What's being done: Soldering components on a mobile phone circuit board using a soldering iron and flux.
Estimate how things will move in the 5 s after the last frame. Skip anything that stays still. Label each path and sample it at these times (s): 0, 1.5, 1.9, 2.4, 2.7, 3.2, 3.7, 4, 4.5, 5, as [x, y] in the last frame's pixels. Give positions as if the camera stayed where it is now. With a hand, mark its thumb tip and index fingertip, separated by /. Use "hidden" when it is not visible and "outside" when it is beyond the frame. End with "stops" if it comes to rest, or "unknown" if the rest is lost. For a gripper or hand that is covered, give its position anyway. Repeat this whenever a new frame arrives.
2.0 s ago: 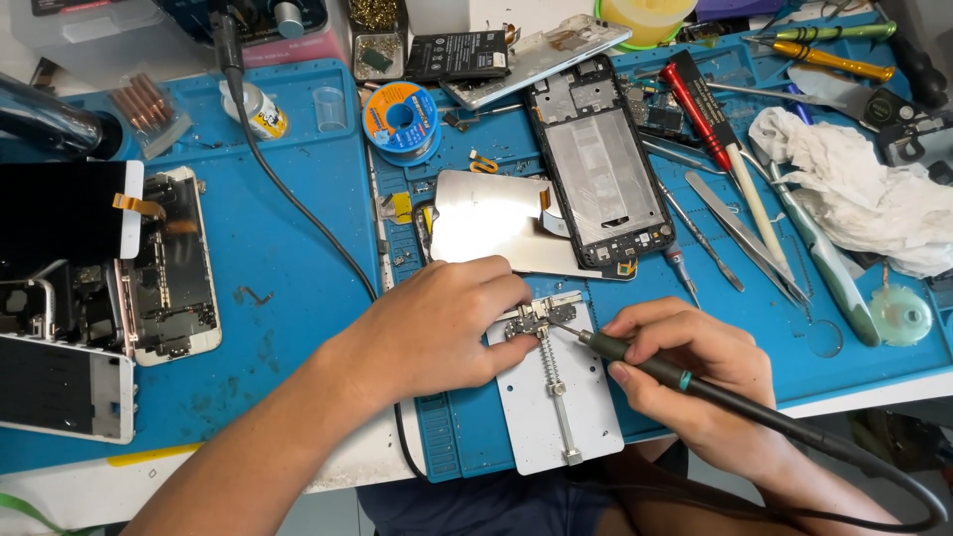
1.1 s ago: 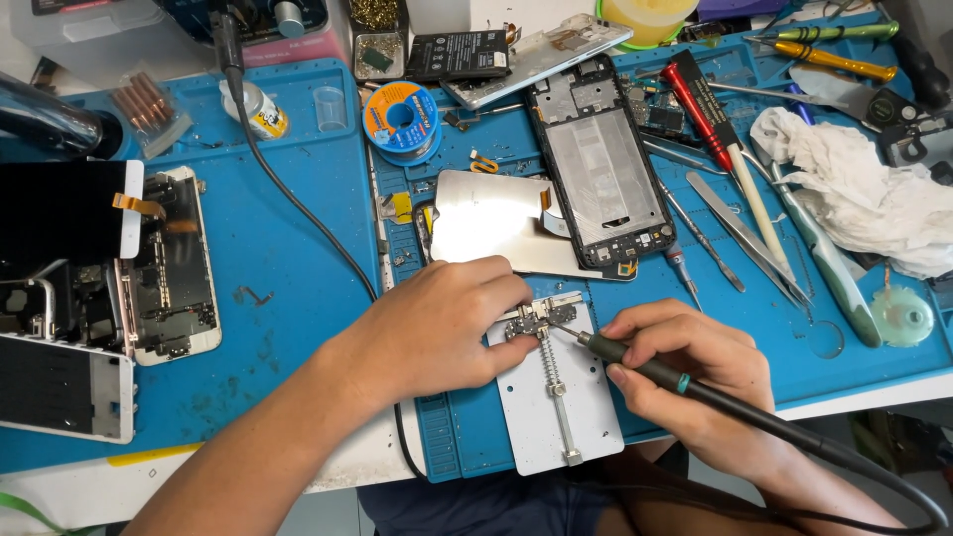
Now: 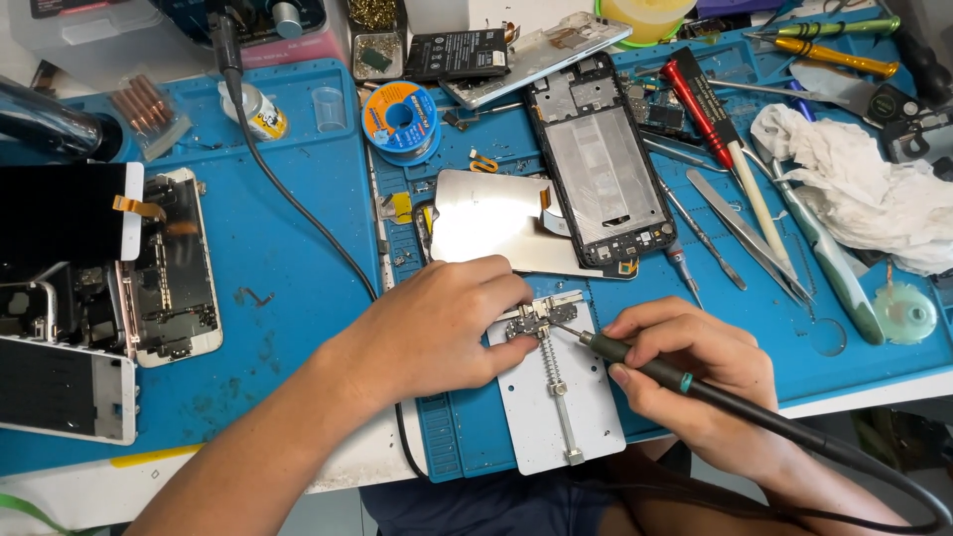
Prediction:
black soldering iron with teal ring: [685, 384] [682, 386] [685, 386] [687, 388] [692, 391] [701, 391] [713, 393] [711, 381] [697, 384] [687, 381]
right hand: [615, 370]/[630, 368] [610, 375]/[628, 374] [612, 374]/[630, 372] [618, 374]/[632, 371] [619, 376]/[637, 374] [628, 372]/[641, 360] [628, 377]/[632, 365] [625, 363]/[640, 340] [625, 364]/[634, 354] [616, 366]/[621, 358]

